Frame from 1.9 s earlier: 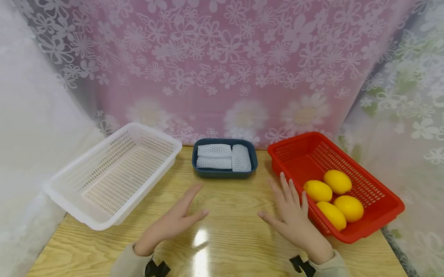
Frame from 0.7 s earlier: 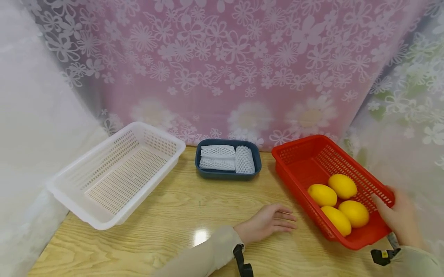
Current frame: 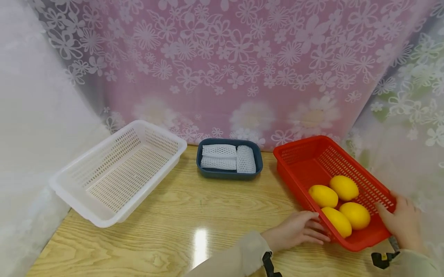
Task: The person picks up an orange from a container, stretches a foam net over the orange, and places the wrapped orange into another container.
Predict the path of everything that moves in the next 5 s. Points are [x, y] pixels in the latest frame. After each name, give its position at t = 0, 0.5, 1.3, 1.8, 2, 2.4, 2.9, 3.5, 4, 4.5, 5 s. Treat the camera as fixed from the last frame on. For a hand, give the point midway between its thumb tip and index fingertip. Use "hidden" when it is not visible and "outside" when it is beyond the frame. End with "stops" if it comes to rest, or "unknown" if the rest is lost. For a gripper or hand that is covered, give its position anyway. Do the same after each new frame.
left hand: [325, 215] [324, 220] [307, 206] [306, 206] [296, 204] [250, 185] [169, 176] [77, 178] [76, 194] unknown
right hand: [390, 197] [388, 201] [384, 206] [383, 207] [373, 198] [322, 174] [265, 177] [213, 180] [179, 180] [158, 179] [159, 179]

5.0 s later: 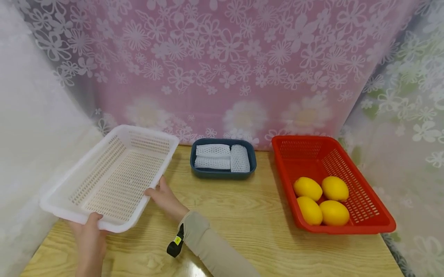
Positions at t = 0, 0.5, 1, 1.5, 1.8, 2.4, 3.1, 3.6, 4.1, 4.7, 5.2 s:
yellow-orange fruit: [309, 211] [309, 211] [309, 211] [309, 211] [309, 211] [309, 211] [309, 211] [308, 209] [306, 209] [311, 204] [312, 192]
left hand: [92, 205] [104, 209] [103, 210] [92, 215] [122, 211] [224, 219] [238, 210] stops
right hand: [152, 180] [160, 175] [164, 177] [180, 169] [208, 165] [274, 171] [316, 193] [307, 203] [304, 206] [310, 197] [308, 185]

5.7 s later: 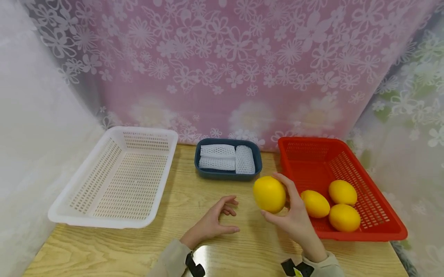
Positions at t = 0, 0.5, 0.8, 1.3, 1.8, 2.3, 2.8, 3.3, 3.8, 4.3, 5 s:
yellow-orange fruit: [269, 194] [239, 200] [235, 204] [233, 212] [228, 209] [228, 215] [226, 212] [227, 211] [227, 213] stops
left hand: [242, 211] [238, 207] [238, 206] [241, 211] [237, 205] [236, 204] [235, 204] [238, 207] [239, 211] stops
right hand: [272, 192] [243, 197] [241, 198] [239, 201] [242, 199] [240, 202] [233, 209] [234, 209] [244, 203] [247, 174] [231, 157]

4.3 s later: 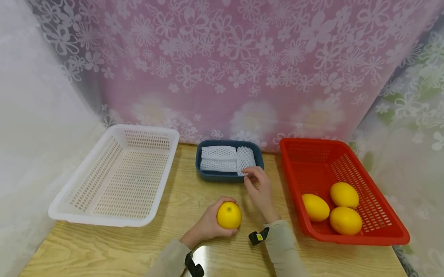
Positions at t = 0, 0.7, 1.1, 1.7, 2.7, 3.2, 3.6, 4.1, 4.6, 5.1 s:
white foam net sleeve: [219, 152] [219, 152] [218, 154] [220, 149] [227, 176] [229, 189] [226, 193] [227, 193] [232, 224] [243, 221]
left hand: [241, 215] [241, 214] [241, 214] [241, 215] [242, 217] [240, 214] [239, 215] [235, 210] [234, 207] [231, 200]
right hand: [248, 174] [232, 157] [233, 156] [239, 150] [250, 190] [247, 204] [245, 208] [246, 208] [244, 210] [242, 204]

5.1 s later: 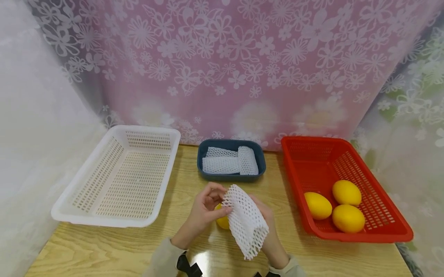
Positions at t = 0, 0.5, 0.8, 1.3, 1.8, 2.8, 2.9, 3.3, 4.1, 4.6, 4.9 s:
yellow-orange fruit: [224, 219] [224, 219] [224, 219] [224, 219] [224, 219] [224, 219] [224, 219] [224, 219] [224, 219] [233, 215] [233, 214]
white foam net sleeve: [245, 221] [234, 231] [240, 225] [240, 222] [235, 231] [231, 216] [231, 215] [233, 207] [231, 212] stops
left hand: [233, 199] [235, 203] [233, 209] [226, 204] [222, 198] [230, 205] [227, 201] [227, 194] [226, 202] [225, 201] [225, 195]
right hand: [244, 204] [241, 210] [248, 205] [251, 196] [243, 209] [248, 199] [245, 204] [253, 192] [251, 197] [249, 204] [249, 204]

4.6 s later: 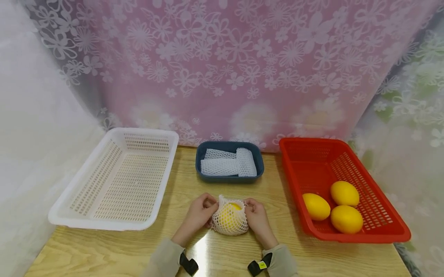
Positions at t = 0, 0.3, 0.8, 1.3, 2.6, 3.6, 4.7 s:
yellow-orange fruit: [231, 217] [232, 216] [233, 215] [232, 215] [221, 202] stops
white foam net sleeve: [230, 216] [231, 216] [233, 215] [232, 216] [221, 203] [224, 204] [221, 206]
left hand: [224, 203] [224, 196] [243, 213] [242, 215] [223, 195] [230, 202] [225, 198]
right hand: [248, 205] [247, 205] [247, 206] [251, 207] [238, 210] [238, 210] [234, 211]

